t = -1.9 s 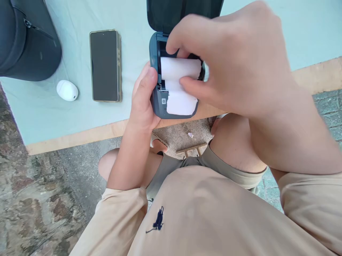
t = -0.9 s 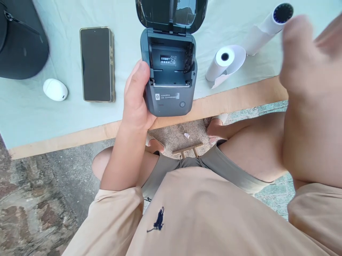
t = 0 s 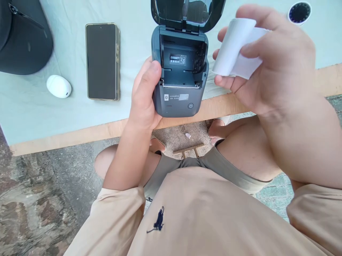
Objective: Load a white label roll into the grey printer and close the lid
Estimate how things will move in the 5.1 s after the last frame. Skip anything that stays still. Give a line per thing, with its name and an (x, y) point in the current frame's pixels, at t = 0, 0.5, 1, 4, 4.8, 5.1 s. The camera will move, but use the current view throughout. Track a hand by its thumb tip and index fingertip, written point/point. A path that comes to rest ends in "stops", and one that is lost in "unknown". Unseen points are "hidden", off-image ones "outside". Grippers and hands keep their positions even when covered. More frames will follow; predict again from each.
grey label printer: (180, 70) (178, 72) (179, 74) (184, 74) stops
white label roll with narrow core: (234, 47) (210, 58) (183, 71) (182, 109) stops
left hand: (134, 53)/(173, 63) (156, 61)/(174, 60) (155, 70)/(172, 65) (171, 72)/(172, 48) (165, 74)/(172, 48) (152, 68)/(172, 47)

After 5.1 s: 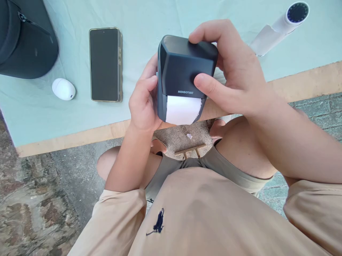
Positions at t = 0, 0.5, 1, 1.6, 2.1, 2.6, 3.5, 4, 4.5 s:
thin white label roll with wide black core: (285, 25) (285, 25) (285, 25) (285, 25) (285, 25) (285, 25) (285, 25) (244, 41) (201, 57)
white label roll with narrow core: (183, 110) (180, 109) (181, 105) (187, 73) (185, 76) (270, 29) (232, 62) (232, 62) hidden
left hand: (154, 69)/(173, 49) (157, 71)/(165, 50) (152, 56)/(171, 51) (161, 62)/(183, 57) (161, 65)/(177, 58) (157, 61)/(173, 57) (161, 58)/(174, 54) (162, 60)/(177, 52) (169, 63)/(176, 53)
right hand: (197, 80)/(187, 48) (194, 89)/(182, 45) (197, 91)/(192, 49) (229, 17)/(214, 32) (195, 77)/(183, 62) (252, 0)/(236, 36) (273, 38)/outside unknown

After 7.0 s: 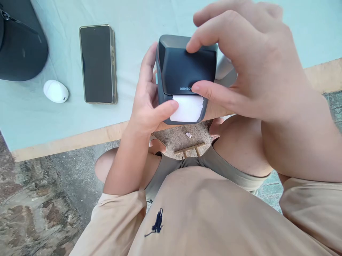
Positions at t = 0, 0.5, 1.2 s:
thin white label roll with wide black core: (188, 109) (182, 110) (182, 113)
left hand: (175, 102)/(166, 47) (163, 100)/(166, 55) (165, 97)/(163, 48)
right hand: (195, 88)/(189, 53) (189, 94)/(182, 55) (192, 99)/(187, 45)

